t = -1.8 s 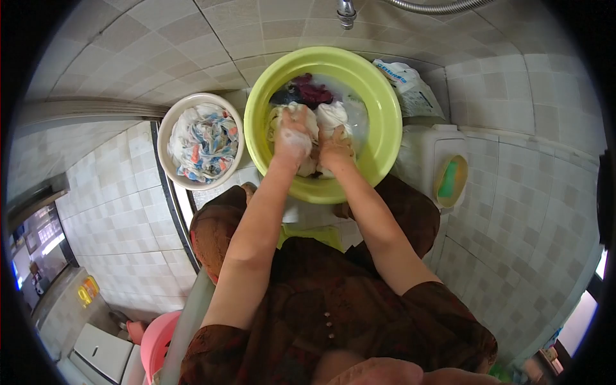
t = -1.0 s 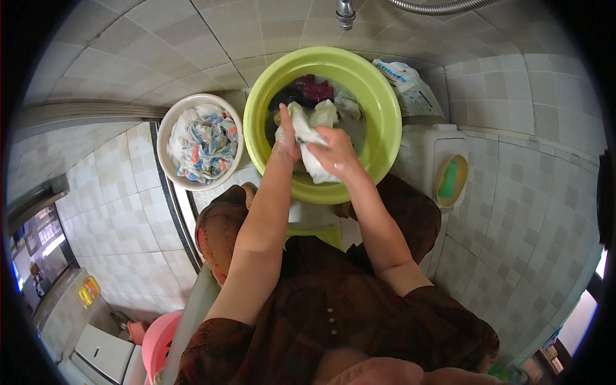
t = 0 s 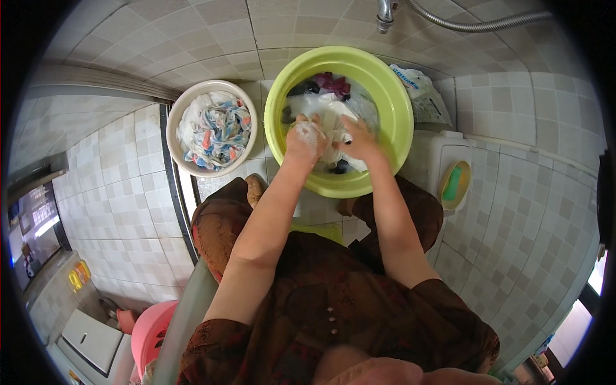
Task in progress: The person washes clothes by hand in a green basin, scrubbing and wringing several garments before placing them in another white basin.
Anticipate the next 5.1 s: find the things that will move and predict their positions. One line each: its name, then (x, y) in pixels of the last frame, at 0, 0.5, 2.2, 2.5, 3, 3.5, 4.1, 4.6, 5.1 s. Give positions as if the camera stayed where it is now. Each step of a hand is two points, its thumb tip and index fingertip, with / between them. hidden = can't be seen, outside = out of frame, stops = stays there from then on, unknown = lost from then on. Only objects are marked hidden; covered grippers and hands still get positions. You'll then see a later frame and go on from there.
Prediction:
white garment: (332, 127) (331, 129) (329, 131) (329, 140) (309, 132) (321, 125) (348, 109) (379, 108) (370, 110)
left hand: (327, 132)/(317, 119) (320, 144)/(316, 138) (326, 138)/(323, 125) (322, 120)/(305, 110) (296, 110)/(317, 108) (311, 116)/(288, 101) (294, 93)/(327, 98) (329, 77)/(345, 71) (338, 82)/(366, 81)
right hand: (338, 146)/(344, 117) (318, 133)/(319, 116) (319, 138)/(319, 131) (334, 124)/(334, 123) (310, 130)/(314, 125) (328, 129)/(329, 121) (384, 93)/(367, 91) (441, 92)/(418, 74) (402, 89)/(377, 76)

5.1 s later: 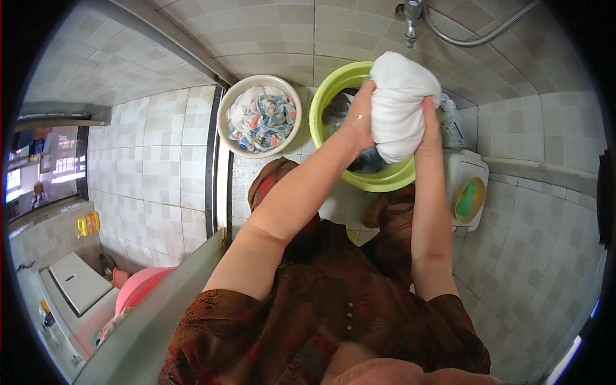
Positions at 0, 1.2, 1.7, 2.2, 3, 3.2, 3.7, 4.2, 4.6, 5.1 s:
white garment: (400, 104) (395, 103) (252, 99) (242, 119) (250, 120) stops
grey garment: (398, 134) (398, 134) (398, 134) (398, 134) (366, 156) (371, 152) (374, 141) (361, 144) (385, 126) (396, 133)
left hand: (378, 79)/(400, 84) (374, 80)/(379, 95) (234, 87)/(236, 91) (263, 137)/(260, 126) (379, 109)/(378, 112) (365, 121)/(365, 123) (365, 123)/(363, 123) (360, 116)/(371, 123) (377, 120)/(374, 112) (365, 129)/(354, 116)
right hand: (427, 93)/(410, 85) (423, 80)/(409, 79) (373, 88)/(369, 84) (398, 109)/(400, 109) (362, 145)/(363, 144) (380, 138)/(385, 136) (377, 132)/(377, 133) (359, 134)/(361, 138) (400, 122)/(406, 126) (367, 139)/(368, 133)

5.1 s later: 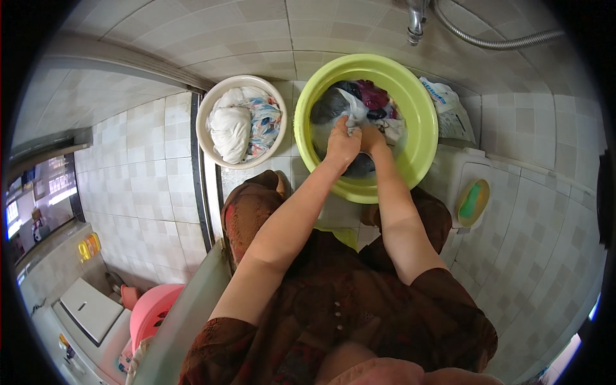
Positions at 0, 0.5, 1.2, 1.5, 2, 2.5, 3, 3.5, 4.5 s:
grey garment: (383, 130) (384, 145) (408, 120) (394, 128) (394, 141) (359, 103) (244, 91) (235, 96) (235, 96)
pale blue-white cloth: (353, 108) (353, 108) (353, 108) (353, 108) (353, 108) (353, 108) (353, 108) (353, 108) (342, 147)
left hand: (348, 130)/(335, 116) (364, 117)/(373, 122) (368, 106)/(401, 102) (372, 112)/(390, 110) (393, 169)/(376, 141) (352, 129)/(344, 95) (248, 101)/(251, 80) (341, 117)/(340, 111) (332, 95)/(326, 93)
right hand: (352, 135)/(352, 128) (407, 151)/(390, 135) (428, 102)/(395, 84) (433, 103)/(407, 89) (394, 116)/(396, 116) (373, 105)/(376, 98) (371, 111)/(373, 103) (355, 133)/(358, 123) (334, 160)/(349, 165)

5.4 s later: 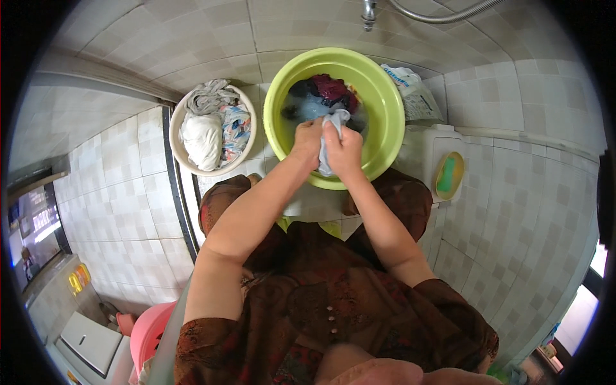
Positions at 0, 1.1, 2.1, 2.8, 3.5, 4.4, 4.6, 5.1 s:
pale blue-white cloth: (332, 138) (308, 137) (308, 137) (308, 137) (308, 137) hidden hidden hidden
cream and orange patterned garment: (353, 93) (355, 105) (346, 127) (362, 151) (347, 148) (332, 143) (333, 130) (333, 130)
left hand: (324, 114)/(331, 123) (346, 159)/(340, 146) (326, 119)/(331, 114) (337, 96)/(348, 94) (341, 109)/(347, 78) (338, 147)/(333, 126) (341, 149)/(337, 133) (335, 154)/(329, 142)
right hand: (329, 122)/(328, 135) (345, 115)/(343, 108) (356, 127)/(352, 117) (368, 136)/(369, 120) (361, 111)/(357, 104) (363, 120)/(365, 113) (356, 112)/(358, 107) (339, 113)/(345, 115)

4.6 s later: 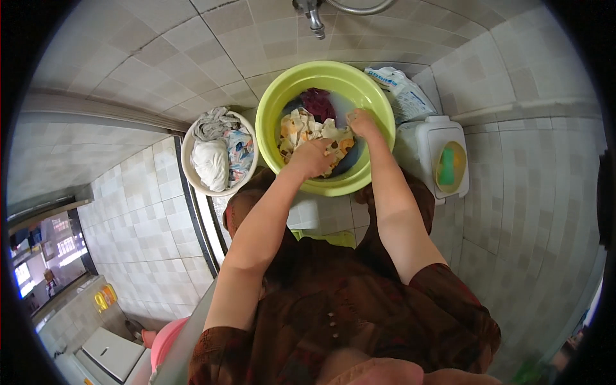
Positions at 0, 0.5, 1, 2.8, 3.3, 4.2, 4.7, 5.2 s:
peach underwear: hidden (339, 125) (331, 85) (329, 102) (306, 109) (319, 107) (335, 108) (321, 119)
left hand: (329, 157)/(325, 142) (322, 162)/(317, 152) (323, 128)/(312, 112) (336, 128)/(331, 103) (287, 93)/(293, 91) (287, 106)/(287, 90) (293, 114)/(290, 94) (310, 95)/(324, 101)
right hand: (345, 120)/(348, 115) (333, 124)/(339, 126) (340, 80)/(341, 84) (352, 83)/(342, 81) (335, 85)/(335, 77) (348, 95)/(347, 77) (369, 83)/(359, 62) (343, 86)/(341, 72)

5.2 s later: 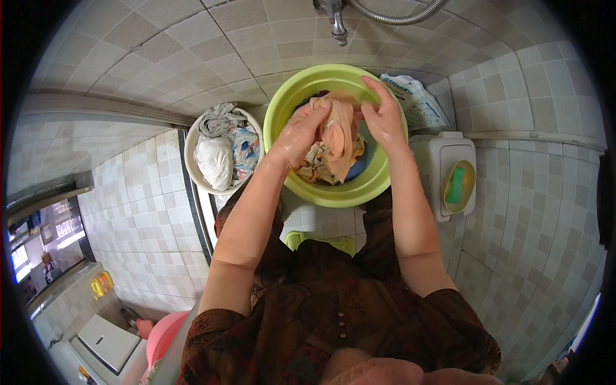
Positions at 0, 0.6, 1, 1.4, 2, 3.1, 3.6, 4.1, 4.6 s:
peach underwear: (337, 132) (347, 115) (353, 126) (342, 130) (373, 132) (365, 138) (335, 145) (318, 126) (344, 133)
green soap bar: (454, 185) (454, 185) (454, 185) (454, 185) (455, 174) hidden (369, 140) (313, 169) hidden
left hand: (328, 105)/(342, 112) (309, 93)/(324, 106) (347, 136)/(348, 142) (333, 117)/(341, 125) (348, 104)/(375, 109) (335, 102)/(374, 118) (338, 116)/(340, 137) (312, 115)/(323, 113) (314, 124)/(337, 107)
right hand: (363, 97)/(361, 80) (374, 92)/(365, 90) (375, 96)/(369, 74) (368, 102)/(368, 80) (451, 177)/(463, 168) (381, 104)/(364, 103) (353, 127)/(349, 114) (303, 163)/(302, 153) (301, 140)/(305, 120)

